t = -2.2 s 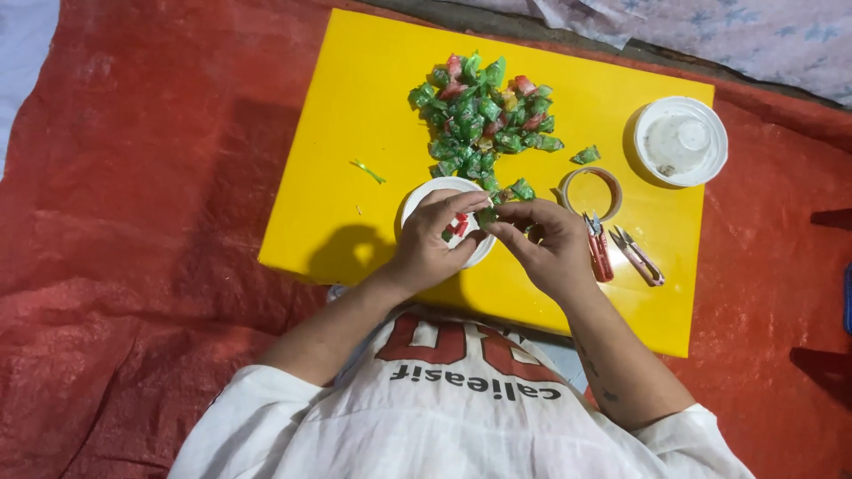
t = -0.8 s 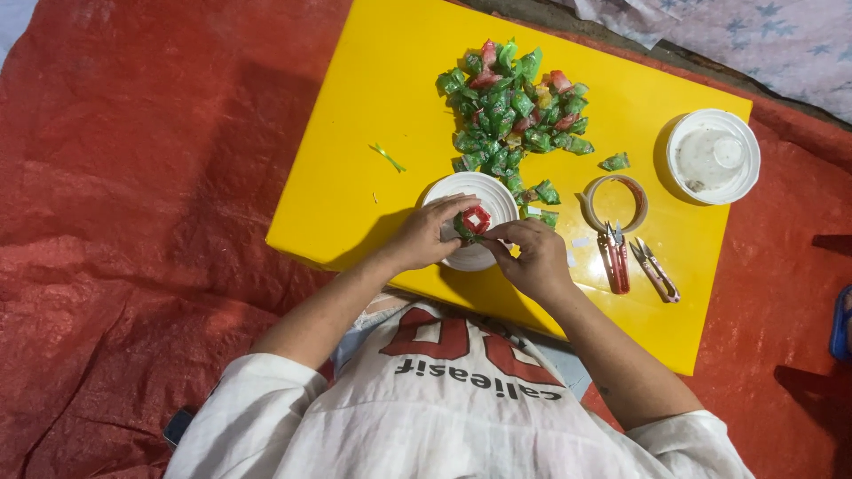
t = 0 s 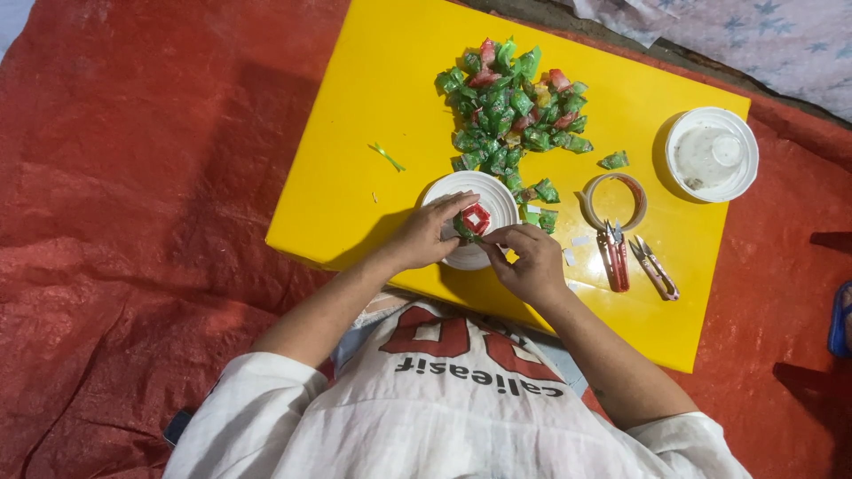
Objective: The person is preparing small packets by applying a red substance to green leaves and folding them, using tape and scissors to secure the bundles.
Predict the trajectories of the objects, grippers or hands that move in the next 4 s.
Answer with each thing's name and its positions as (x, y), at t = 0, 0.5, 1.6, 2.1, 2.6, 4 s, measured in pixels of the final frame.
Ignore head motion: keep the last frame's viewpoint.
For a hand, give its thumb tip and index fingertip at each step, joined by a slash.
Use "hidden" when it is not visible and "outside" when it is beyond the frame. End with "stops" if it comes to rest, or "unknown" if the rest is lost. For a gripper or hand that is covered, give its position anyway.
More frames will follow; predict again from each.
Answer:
green wrapped candy: (467, 236) (469, 237) (474, 243) (481, 243) (487, 245) (489, 249)
left hand: (457, 240)/(478, 197) (457, 240)/(479, 199) (465, 247)/(477, 201) (468, 250)/(478, 211) (468, 253)/(478, 215) (455, 252)/(465, 233)

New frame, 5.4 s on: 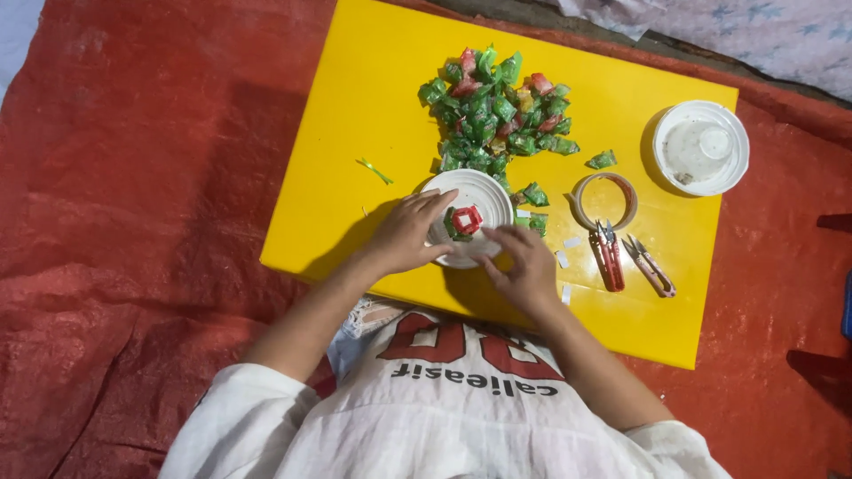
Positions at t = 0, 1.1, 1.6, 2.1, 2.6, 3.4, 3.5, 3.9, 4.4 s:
green wrapped candy: hidden hidden (520, 211) (517, 243) (488, 254) (497, 266) (494, 262) (491, 254) (461, 256)
white plastic bowl with red center: (466, 218) (461, 242) stops
left hand: (448, 249)/(458, 191) (463, 275)/(448, 208) (448, 239)/(441, 222) (493, 268)/(496, 249) (492, 264)/(491, 249) (494, 291)/(501, 258) (488, 282)/(498, 255) (485, 272)/(495, 257) (454, 244)/(466, 235)
right hand: (479, 258)/(481, 230) (511, 202)/(515, 186) (519, 222)/(519, 211) (527, 253)/(513, 225) (498, 267)/(509, 242) (511, 279)/(498, 293) (507, 279)/(496, 289) (509, 265)/(507, 257) (546, 237)/(545, 227)

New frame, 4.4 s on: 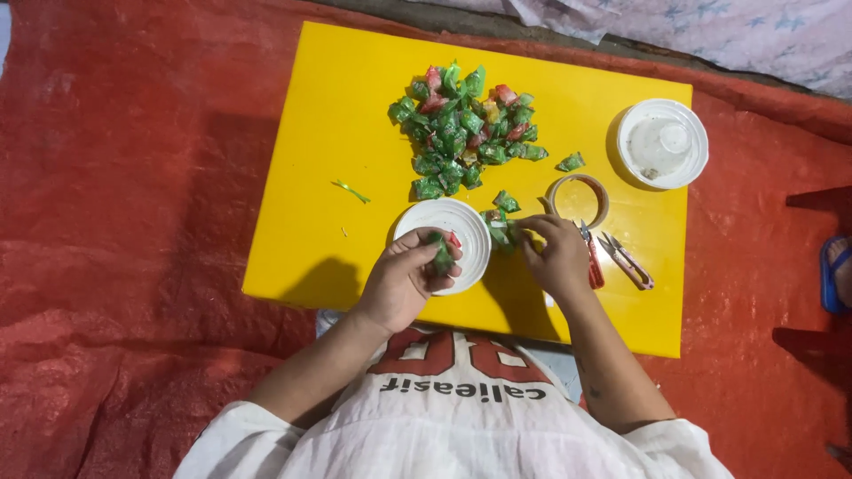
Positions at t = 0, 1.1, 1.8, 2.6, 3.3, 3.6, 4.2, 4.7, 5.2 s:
green wrapped candy: (441, 257) (450, 254) (479, 245) (494, 227) (505, 231) (506, 233) (505, 233) (503, 235) (499, 231)
roll of tape: (576, 202) (608, 195) (514, 230) (533, 259) (545, 261) stops
left hand: (433, 246)/(444, 236) (462, 259)/(475, 256) (507, 243)/(510, 241) (486, 246)/(505, 208) (487, 253)/(511, 218) (487, 256)/(511, 220) (490, 263)/(512, 222) (497, 254)/(510, 224) (488, 239)/(506, 224)
right hand: (526, 232)/(524, 222) (600, 203)/(622, 174) (514, 250)/(516, 227) (520, 252)/(518, 244) (511, 248)/(510, 242) (511, 248)/(510, 243) (510, 246)/(511, 242) (507, 251)/(510, 246) (510, 248)/(509, 232)

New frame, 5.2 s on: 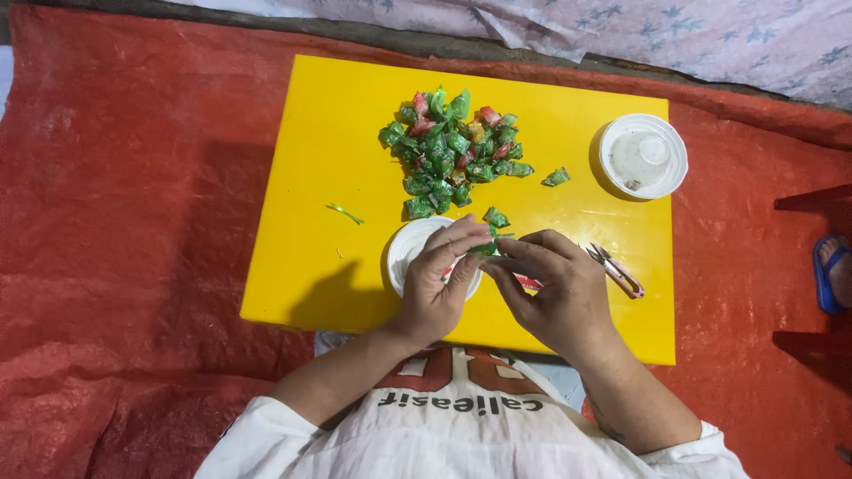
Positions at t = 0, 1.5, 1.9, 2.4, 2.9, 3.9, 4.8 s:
green wrapped candy: (485, 247) (485, 227) (455, 208) (448, 212) (453, 222) (470, 228) (482, 234)
roll of tape: (527, 279) (523, 245) (508, 218) (511, 209) (516, 220) (522, 240) (533, 247)
red thread snips: hidden hidden (573, 273) (570, 266) (526, 290) (506, 287) (507, 281)
left hand: (475, 256)/(492, 241) (487, 230)/(495, 228) (462, 210)/(468, 214) (454, 213)/(465, 212) (457, 219)/(469, 219) (475, 227)/(490, 226) (484, 235)/(501, 226)
right hand: (496, 264)/(494, 248) (516, 239)/(521, 205) (570, 276)/(588, 261) (564, 274)/(571, 256) (543, 259)/(509, 244) (511, 261)/(491, 269) (513, 257)/(496, 262)

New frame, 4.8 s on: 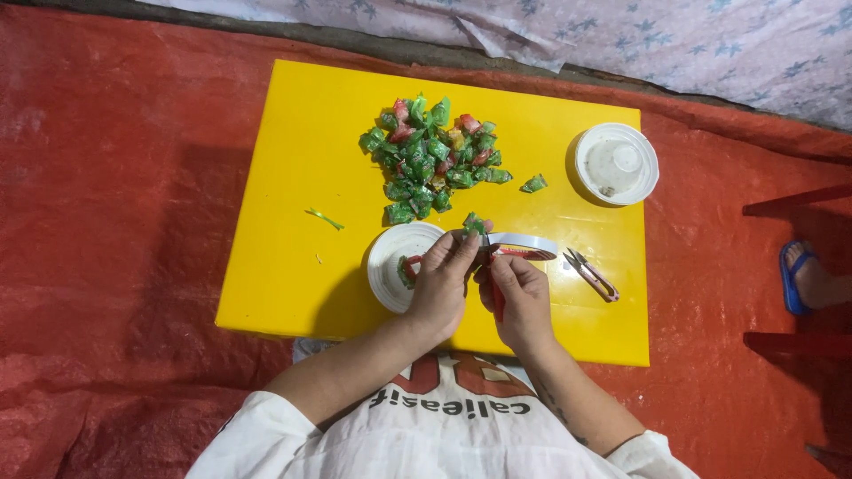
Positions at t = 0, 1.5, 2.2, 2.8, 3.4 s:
green wrapped candy: (470, 234) (492, 253) (494, 259) (493, 263) (483, 259)
left hand: (473, 236)/(489, 227) (480, 257)/(493, 255) (478, 256)/(491, 262) (487, 271)/(489, 257) (478, 266)/(476, 250)
right hand: (500, 258)/(483, 262) (504, 269)/(507, 254) (529, 253)/(513, 253) (506, 265)/(496, 263) (497, 277)/(490, 263)

